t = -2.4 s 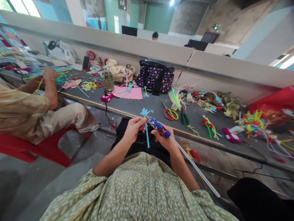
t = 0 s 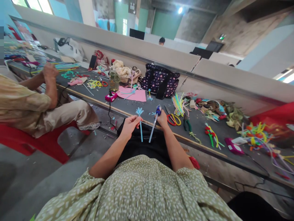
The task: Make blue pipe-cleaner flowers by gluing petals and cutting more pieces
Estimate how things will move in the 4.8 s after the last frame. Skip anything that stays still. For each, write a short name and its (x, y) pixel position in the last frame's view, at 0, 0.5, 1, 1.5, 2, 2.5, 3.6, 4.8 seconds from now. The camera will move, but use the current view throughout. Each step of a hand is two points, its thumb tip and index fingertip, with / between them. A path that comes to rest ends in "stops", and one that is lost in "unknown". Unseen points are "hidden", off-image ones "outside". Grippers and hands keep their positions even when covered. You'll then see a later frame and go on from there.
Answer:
blue hot glue gun: (158, 111) (169, 113) (171, 115) (167, 119) (166, 119) (167, 118) (166, 118) (174, 117)
blue pipe-cleaner flower: (140, 115) (144, 117) (150, 123) (151, 125) (152, 125) (153, 126) (153, 126) (151, 122)
left hand: (142, 117)/(143, 121) (146, 120)/(145, 125) (150, 125)/(148, 130) (153, 126)/(150, 132) (153, 127)/(151, 133) (154, 128)/(151, 135) (154, 128)/(151, 134) (152, 125)/(152, 130)
right hand: (156, 115)/(158, 113) (161, 115)/(163, 115) (160, 120)/(164, 117) (157, 124)/(161, 118) (157, 124)/(160, 118) (158, 124)/(160, 118) (157, 125)/(159, 119) (164, 121)/(167, 118)

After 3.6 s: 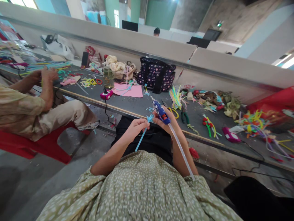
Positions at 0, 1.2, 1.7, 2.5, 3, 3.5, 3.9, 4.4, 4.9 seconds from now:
blue hot glue gun: (161, 112) (169, 111) (169, 118) (169, 122) (169, 123) (159, 124) (160, 124) (161, 125) (158, 127)
blue pipe-cleaner flower: (149, 122) (147, 117) (144, 115) (146, 116) (147, 121) (143, 117) (143, 113) stops
left hand: (150, 123)/(148, 130) (148, 120)/(148, 126) (147, 118)/(147, 122) (146, 119)/(147, 122) (147, 122)/(149, 126) (147, 121)/(150, 124) (147, 119)/(148, 120) (145, 117)/(146, 120) (145, 117)/(145, 120)
right hand: (153, 120)/(155, 114) (159, 115)/(162, 113) (161, 122)/(160, 120) (162, 125)/(159, 126) (161, 125)/(159, 126) (149, 129)/(154, 128) (149, 129)/(154, 127) (153, 129)/(152, 129) (151, 132)/(151, 132)

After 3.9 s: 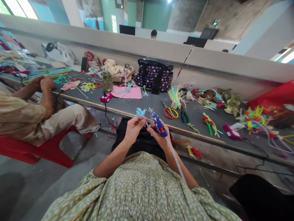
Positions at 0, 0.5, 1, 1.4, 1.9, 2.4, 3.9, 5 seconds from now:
blue hot glue gun: (159, 124) (159, 125) (157, 127) (156, 127) (157, 128) (157, 127) (166, 122) (166, 120)
blue pipe-cleaner flower: (142, 114) (140, 114) (141, 114) (142, 115) (141, 114) (141, 114) (128, 111) (134, 111)
left hand: (146, 120)/(147, 121) (143, 118)/(145, 121) (144, 118)/(144, 121) (144, 119)/(144, 122) (143, 118)/(143, 122) (143, 118)/(143, 122) (133, 115)/(131, 118) (134, 116)/(133, 117)
right hand: (148, 129)/(153, 128) (152, 130)/(151, 130) (149, 133)/(151, 132) (149, 133)/(150, 131) (149, 133)/(150, 133) (150, 133)/(151, 133) (156, 124)/(159, 126) (157, 122)/(157, 124)

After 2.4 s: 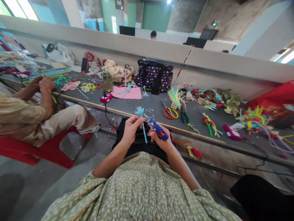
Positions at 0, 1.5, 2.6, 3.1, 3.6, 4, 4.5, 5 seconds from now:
blue hot glue gun: (157, 128) (166, 122) (166, 120) (155, 117) (144, 103) (151, 98) stops
blue pipe-cleaner flower: (141, 114) (128, 112) (134, 111) (124, 113) (114, 111) (120, 93) (126, 88) (123, 82)
blue pipe-cleaner flower: (128, 90) (128, 90) (128, 90) (128, 90) (128, 90) (128, 90) (128, 90) (130, 85)
left hand: (143, 119)/(143, 123) (133, 115)/(132, 118) (135, 116)/(133, 118) (125, 118)/(124, 119) (116, 115)/(114, 116) (120, 97)/(119, 98) (127, 91)/(125, 89) (129, 87)/(127, 85)
right hand: (150, 133)/(151, 133) (156, 124)/(159, 126) (157, 122)/(157, 124) (147, 119)/(148, 122) (138, 104)/(139, 108) (145, 98)/(145, 102) (147, 96)/(146, 100) (147, 98)/(147, 102)

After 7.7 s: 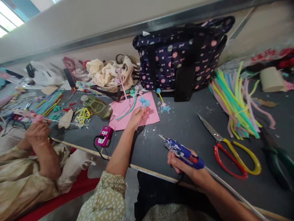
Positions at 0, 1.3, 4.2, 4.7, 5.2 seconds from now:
blue hot glue gun: (183, 153) (183, 152) (142, 127) stops
left hand: (144, 107)/(145, 111) (138, 112)/(137, 109) unknown
right hand: (170, 159)/(173, 163) (170, 158)/(172, 162) (195, 141)/(192, 137) (220, 150)/(216, 145) (255, 147)/(249, 147)

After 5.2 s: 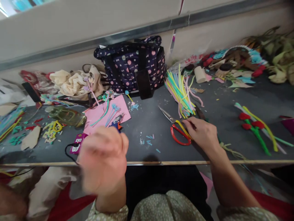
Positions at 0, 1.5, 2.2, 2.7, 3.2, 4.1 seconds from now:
small blue pipe-cleaner pieces: (150, 140) (151, 138) (151, 134) stops
right hand: (186, 121)/(186, 123) (179, 148)/(179, 147) (155, 136)/(155, 138) (176, 124)/(173, 124) (195, 102)/(194, 101) (172, 80)/(174, 79)

